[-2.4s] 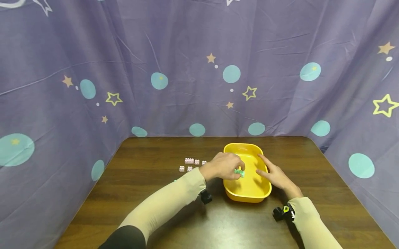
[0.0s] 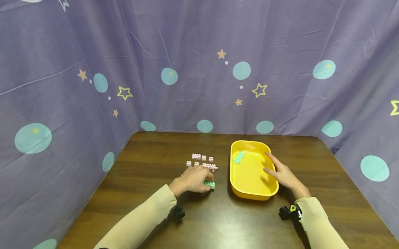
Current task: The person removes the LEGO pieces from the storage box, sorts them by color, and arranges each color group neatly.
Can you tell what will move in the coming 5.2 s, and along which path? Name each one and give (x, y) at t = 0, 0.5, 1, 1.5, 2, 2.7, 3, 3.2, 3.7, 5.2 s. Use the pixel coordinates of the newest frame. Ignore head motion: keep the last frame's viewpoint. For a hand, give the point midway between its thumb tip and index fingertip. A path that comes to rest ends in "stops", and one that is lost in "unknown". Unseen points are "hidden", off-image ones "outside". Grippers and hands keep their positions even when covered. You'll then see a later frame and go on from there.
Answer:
left hand: (207, 186) (203, 188) (202, 189) (201, 189) (201, 189) (207, 176) (215, 165) (221, 159) (230, 156) (237, 156)

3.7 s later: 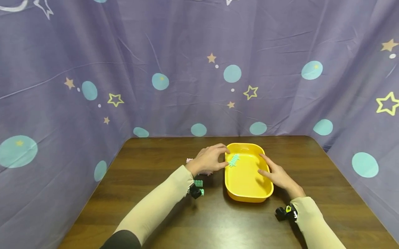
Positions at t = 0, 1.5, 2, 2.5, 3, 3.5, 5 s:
left hand: (225, 159) (232, 159) (233, 159) (233, 160) (232, 160) (232, 160) (228, 155)

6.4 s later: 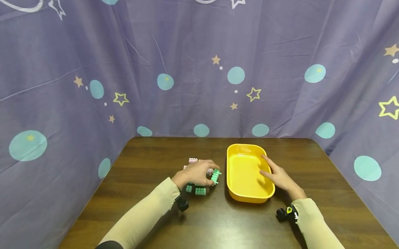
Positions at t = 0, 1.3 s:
green LEGO piece with axle pegs: (216, 176) (212, 187)
left hand: (213, 176) (209, 188)

